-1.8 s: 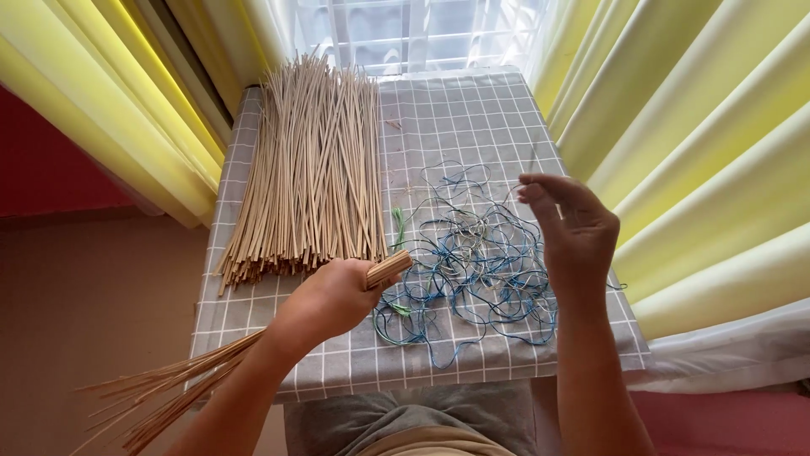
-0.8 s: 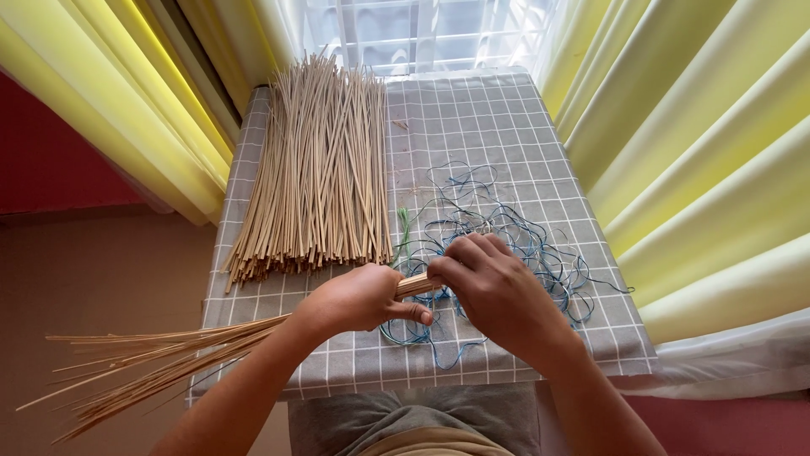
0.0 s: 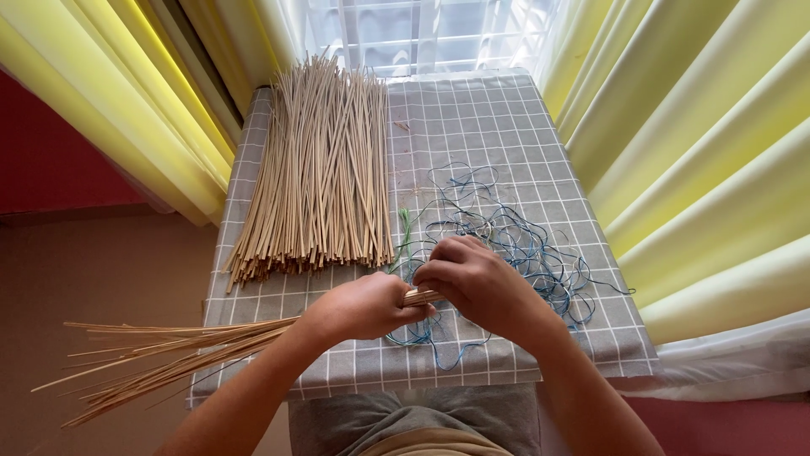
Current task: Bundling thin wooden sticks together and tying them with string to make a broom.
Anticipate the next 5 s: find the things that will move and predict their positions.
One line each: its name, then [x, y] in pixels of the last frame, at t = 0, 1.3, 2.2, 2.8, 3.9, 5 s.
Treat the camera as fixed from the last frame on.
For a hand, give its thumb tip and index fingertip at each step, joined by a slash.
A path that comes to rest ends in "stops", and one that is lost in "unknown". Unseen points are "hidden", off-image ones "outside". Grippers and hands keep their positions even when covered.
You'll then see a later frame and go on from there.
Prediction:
small bundle of thin wooden sticks: [259, 334] [250, 326] [257, 333] [250, 304] [261, 318] [261, 320]
thin whitish string: [416, 296] [431, 300] [422, 311] [419, 279] [438, 307] [441, 305]
left hand: [431, 312]/[401, 326] [415, 332]/[388, 328] [429, 325]/[400, 338] [417, 296]/[390, 308] [436, 329]/[411, 329] [432, 327]/[410, 325]
right hand: [421, 282]/[423, 285] [445, 300]/[449, 299] [421, 297]/[426, 294] [422, 304]/[420, 297] [434, 289]/[429, 288] [432, 288]/[430, 287]

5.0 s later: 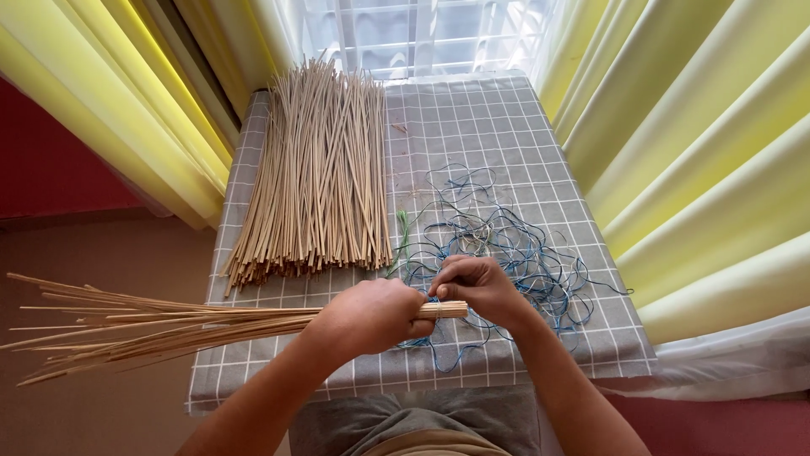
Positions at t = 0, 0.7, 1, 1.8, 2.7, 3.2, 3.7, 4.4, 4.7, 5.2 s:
small bundle of thin wooden sticks: [259, 323] [259, 328] [259, 316] [266, 328] [264, 334] [240, 310] [259, 334] [237, 317] [261, 334] [235, 321]
thin whitish string: [439, 307] [437, 298] [435, 297] [445, 305] [446, 306] [418, 277] [441, 297] [416, 277] [444, 298] [416, 271]
left hand: [431, 329]/[409, 327] [432, 320]/[414, 322] [429, 319]/[406, 321] [437, 328]/[416, 328] [434, 330]/[413, 329] [409, 290]/[389, 297] [431, 317]/[412, 321] [406, 295]/[386, 302] [435, 317]/[412, 321] [405, 288]/[388, 292]
right hand: [430, 289]/[428, 289] [440, 273]/[433, 271] [435, 286]/[429, 284] [443, 280]/[436, 280] [444, 283]/[439, 280] [427, 311]/[424, 305] [442, 277]/[437, 276] [433, 307]/[434, 302] [443, 272]/[437, 268] [437, 305]/[432, 298]

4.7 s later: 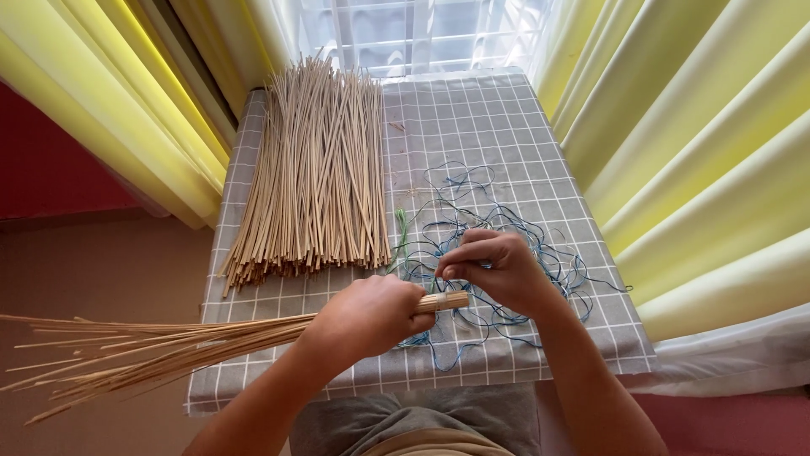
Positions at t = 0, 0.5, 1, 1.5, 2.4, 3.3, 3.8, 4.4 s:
small bundle of thin wooden sticks: [259, 334] [234, 321] [262, 336] [235, 323] [237, 319] [250, 328] [241, 331] [250, 332]
thin whitish string: [443, 298] [415, 271] [445, 303] [419, 277] [422, 277] [436, 301] [428, 289] [434, 298]
left hand: [434, 316]/[411, 321] [404, 287]/[386, 292] [434, 324]/[414, 326] [407, 292]/[383, 303] [410, 291]/[392, 303] [425, 320]/[402, 328] [414, 306]/[393, 315] [423, 320]/[399, 331]
right hand: [441, 272]/[436, 267] [435, 304]/[431, 298] [440, 274]/[433, 272] [435, 308]/[434, 301] [432, 301]/[425, 295] [434, 288]/[429, 290] [441, 300]/[439, 292] [440, 282]/[433, 282]

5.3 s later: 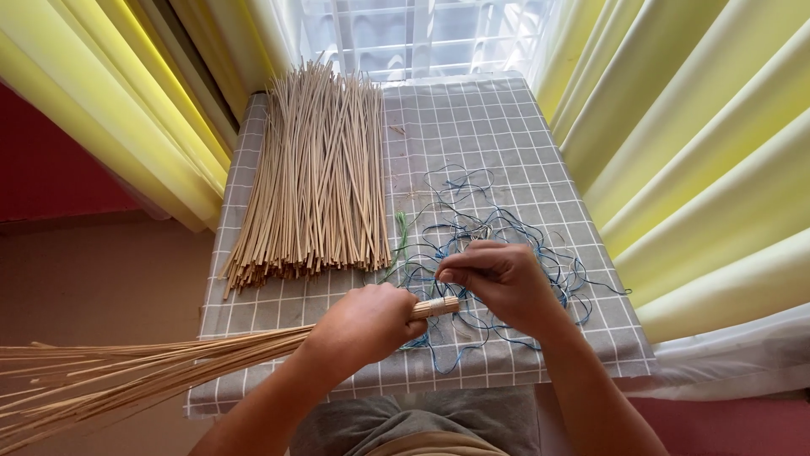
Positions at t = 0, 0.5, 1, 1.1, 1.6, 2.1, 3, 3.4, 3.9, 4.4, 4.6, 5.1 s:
small bundle of thin wooden sticks: [251, 348] [252, 353] [239, 331] [230, 334] [249, 355] [239, 347] [248, 356] [251, 361] stops
thin whitish string: [438, 304] [441, 310] [428, 300] [418, 288] [439, 320] [425, 307] [431, 320] [433, 326] [438, 320] stops
left hand: [422, 325]/[406, 330] [422, 328]/[406, 339] [411, 317]/[385, 329] [401, 307]/[379, 319] [416, 337]/[396, 343] [408, 325]/[386, 337] [418, 339]/[393, 349] [423, 340]/[400, 348] [423, 332]/[406, 333] [424, 342]/[407, 345] stops
right hand: [443, 272]/[435, 268] [445, 272]/[436, 268] [432, 314]/[418, 307] [429, 333]/[420, 327] [445, 300]/[442, 293] [430, 327]/[423, 329] [444, 325]/[437, 320] [448, 318]/[445, 323] [455, 314]/[446, 320] [450, 342]/[439, 326] [450, 342]/[440, 326] [447, 331]/[443, 317]

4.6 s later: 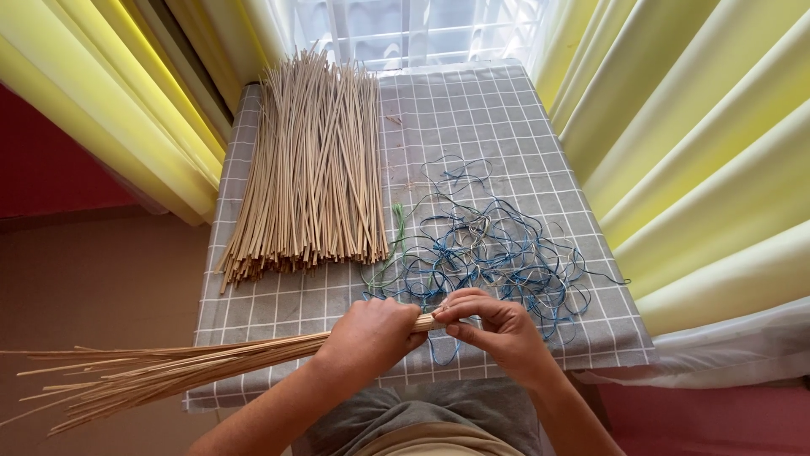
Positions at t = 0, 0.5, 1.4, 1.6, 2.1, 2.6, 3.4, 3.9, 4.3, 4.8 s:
small bundle of thin wooden sticks: [253, 355] [253, 355] [248, 336] [248, 335] [252, 319] [251, 320] [261, 317] [276, 299] [276, 309] [280, 310]
thin whitish string: [438, 318] [438, 315] [434, 313] [434, 313] [438, 308] [438, 306] [435, 302] [437, 288] [433, 284] [434, 272]
left hand: [424, 332]/[405, 336] [424, 330]/[404, 333] [402, 311]/[401, 320] [401, 309]/[401, 319] [403, 294]/[400, 313] [397, 302]/[399, 311] [427, 294]/[422, 294] [436, 283]/[430, 283] [432, 279]/[429, 284] [435, 273]/[431, 275]
right hand: [447, 332]/[438, 316] [444, 321]/[440, 307] [440, 313]/[437, 306] [438, 312]/[434, 303] [443, 306]/[440, 296] [441, 306]/[441, 298] [435, 309]/[432, 302] [440, 299]/[436, 290] [445, 285]/[438, 280] [439, 274]/[436, 269]

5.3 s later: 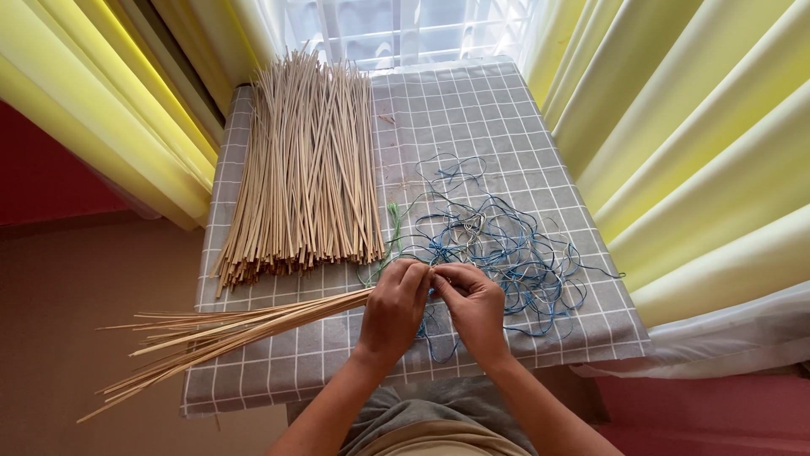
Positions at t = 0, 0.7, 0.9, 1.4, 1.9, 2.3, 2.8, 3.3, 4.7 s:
left hand: [430, 273]/[431, 274] [425, 275]/[427, 270] [429, 287]/[430, 274] [428, 281]/[430, 280] [426, 281]/[428, 281] [415, 278]/[415, 277] [420, 282]/[422, 278] [423, 280]/[424, 276] [423, 273]/[426, 267]
right hand: [433, 275]/[432, 270] [432, 271]/[432, 264] [434, 273]/[433, 269] [436, 271]/[434, 266] [432, 270]/[430, 267] [417, 263]/[417, 263] [420, 263]/[418, 261] [419, 263]/[417, 262] [435, 269]/[428, 264]

